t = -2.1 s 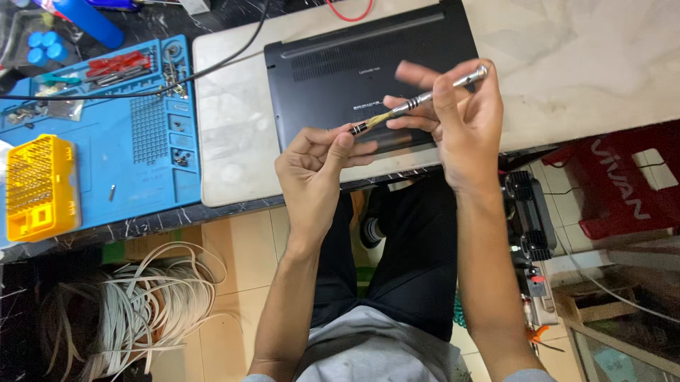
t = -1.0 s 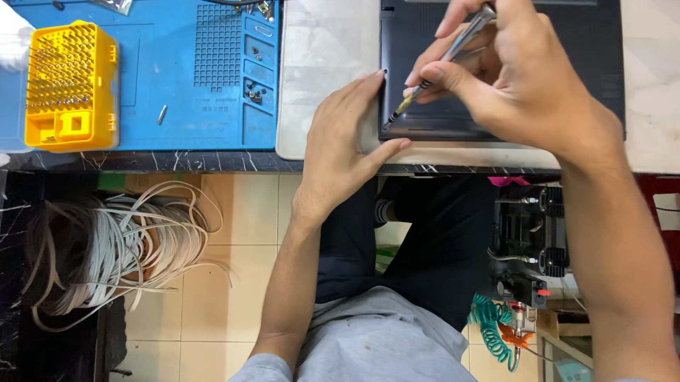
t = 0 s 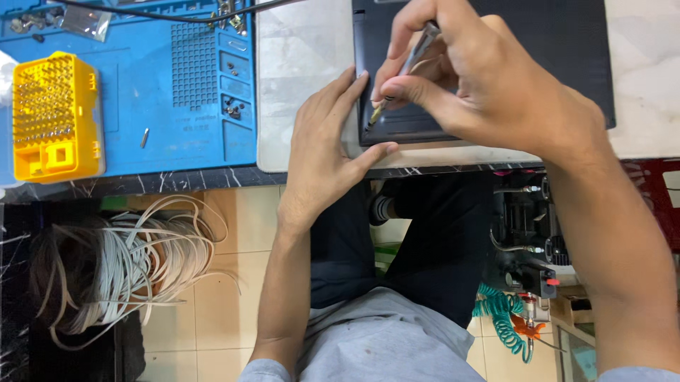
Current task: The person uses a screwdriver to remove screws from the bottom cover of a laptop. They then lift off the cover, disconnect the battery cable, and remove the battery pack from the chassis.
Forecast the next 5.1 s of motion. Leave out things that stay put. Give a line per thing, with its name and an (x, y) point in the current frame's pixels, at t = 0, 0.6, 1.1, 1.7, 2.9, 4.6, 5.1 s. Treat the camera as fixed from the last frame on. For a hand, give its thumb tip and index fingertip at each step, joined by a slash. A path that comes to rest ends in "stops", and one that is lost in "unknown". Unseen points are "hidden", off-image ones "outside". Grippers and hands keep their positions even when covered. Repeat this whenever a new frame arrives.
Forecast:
silver precision screwdriver: (404, 72) (384, 75) (367, 105) hidden outside outside outside
left hand: (397, 145)/(366, 75) (401, 148)/(370, 72) (399, 145)/(368, 84) (401, 144)/(372, 96) (510, 139)/(509, 83) (582, 133)/(598, 96) (581, 133)/(594, 96)
right hand: (382, 93)/(399, 48) (351, 105)/(385, 74) (348, 63)/(388, 54) (349, 91)/(353, 69) outside outside unknown

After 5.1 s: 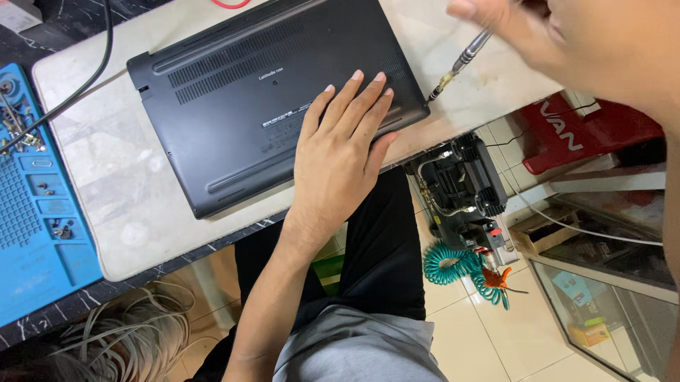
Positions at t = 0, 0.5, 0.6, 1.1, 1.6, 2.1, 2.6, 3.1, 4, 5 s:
silver precision screwdriver: (473, 46) (467, 43) (469, 43) (469, 46) (475, 43) outside outside outside outside (310, 13)
left hand: (395, 131)/(390, 93) (393, 132)/(387, 95) (391, 133)/(384, 97) (368, 134)/(353, 93) (367, 136)/(352, 94) (378, 125)/(362, 84) (380, 125)/(364, 79) (379, 126)/(363, 81) (379, 127)/(365, 83) (218, 158)/(175, 118)

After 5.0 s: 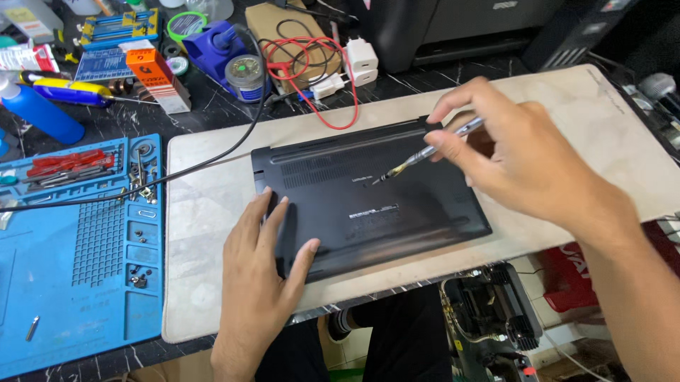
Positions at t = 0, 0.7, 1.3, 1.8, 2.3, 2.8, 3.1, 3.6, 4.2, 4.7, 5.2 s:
silver precision screwdriver: (425, 153) (402, 149) (376, 149) (378, 149) (384, 151) (288, 188) (283, 192) (245, 206) (246, 190) (245, 199) (277, 140)
left hand: (312, 242)/(286, 203) (313, 242)/(276, 199) (311, 243)/(291, 202) (307, 241)/(254, 191) (301, 241)/(238, 190) (304, 242)/(234, 192) (304, 242)/(233, 192) (305, 243)/(237, 195) (302, 240)/(243, 191) (303, 241)/(236, 193) (305, 239)/(235, 192)
right hand: (434, 143)/(439, 122) (408, 138)/(408, 118) (362, 120)/(367, 119) (377, 122)/(355, 126) (395, 143)/(384, 130) (293, 181)/(300, 171) (286, 184)/(292, 173) (235, 187)/(211, 175) (208, 206)/(230, 172) (240, 184)/(222, 172) (276, 130)/(279, 108)

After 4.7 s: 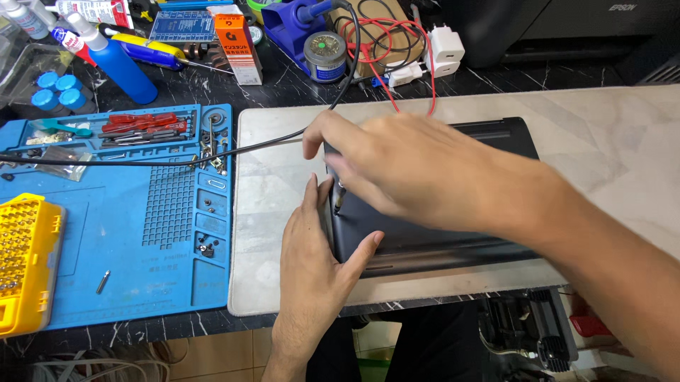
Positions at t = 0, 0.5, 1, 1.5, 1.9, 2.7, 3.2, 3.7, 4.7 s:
silver precision screwdriver: (341, 187) (386, 129) (354, 95) (335, 94) (327, 97) (328, 87) (334, 83) (484, 93) (457, 100)
left hand: (378, 235)/(314, 178) (379, 234)/(314, 176) (376, 233)/(347, 187) stops
right hand: (339, 170)/(320, 156) (387, 119)/(396, 96) (352, 85)/(359, 67) (332, 74)/(330, 62) (322, 99)/(313, 88) (351, 76)/(320, 66) (316, 90)/(329, 70) (497, 74)/(502, 63) (463, 75)/(452, 61)

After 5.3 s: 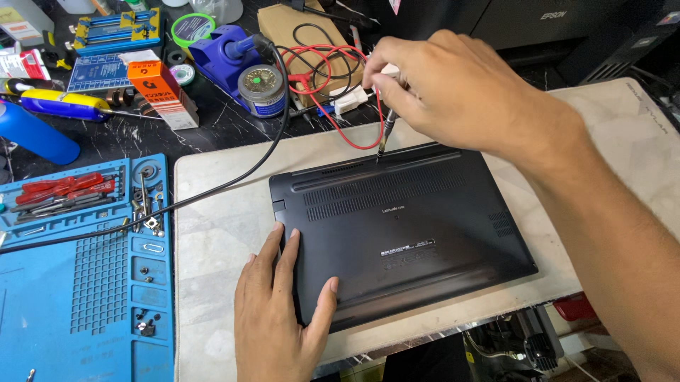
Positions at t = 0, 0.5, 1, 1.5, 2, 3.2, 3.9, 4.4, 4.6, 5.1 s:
silver precision screwdriver: (391, 119) (395, 117) (395, 114) (505, 86) (535, 101) (507, 97) (510, 92) (511, 91) (508, 94) (513, 96)
right hand: (378, 81)/(373, 80) (392, 87)/(372, 81) (408, 99)/(380, 86) (510, 61)/(523, 55) (544, 82)/(553, 74) (505, 78)/(500, 75) (512, 57)/(512, 63) (521, 57)/(500, 54) (516, 72)/(509, 67) (504, 95)/(512, 62)

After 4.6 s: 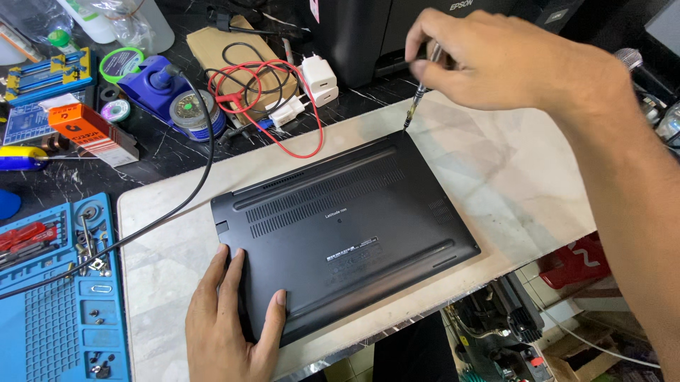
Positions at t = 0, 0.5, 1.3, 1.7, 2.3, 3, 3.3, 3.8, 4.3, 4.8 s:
silver precision screwdriver: (422, 88) (425, 89) (466, 196) (454, 190) (472, 193) (641, 230) outside (648, 221) (667, 231) (472, 243)
black laptop bottom cover: (345, 236) (345, 236) (345, 236) (345, 233) (343, 230) (565, 205) (639, 234) (561, 151) (534, 157) (534, 157)
left hand: (280, 296)/(240, 254) (280, 294)/(240, 253) (282, 303)/(232, 269) (315, 313)/(227, 269) (329, 323)/(226, 272) (424, 239)/(365, 246) (514, 250)/(455, 194) (528, 306)/(505, 228) (357, 327)/(349, 288) (259, 306)/(252, 279)
right hand: (422, 67)/(419, 62) (414, 91)/(420, 57) (446, 194)/(465, 218) (438, 195)/(455, 202) (441, 200)/(441, 180) outside/(586, 156) outside/(677, 200) (674, 173)/(654, 170) (647, 172)/(643, 182) (448, 262)/(445, 249)

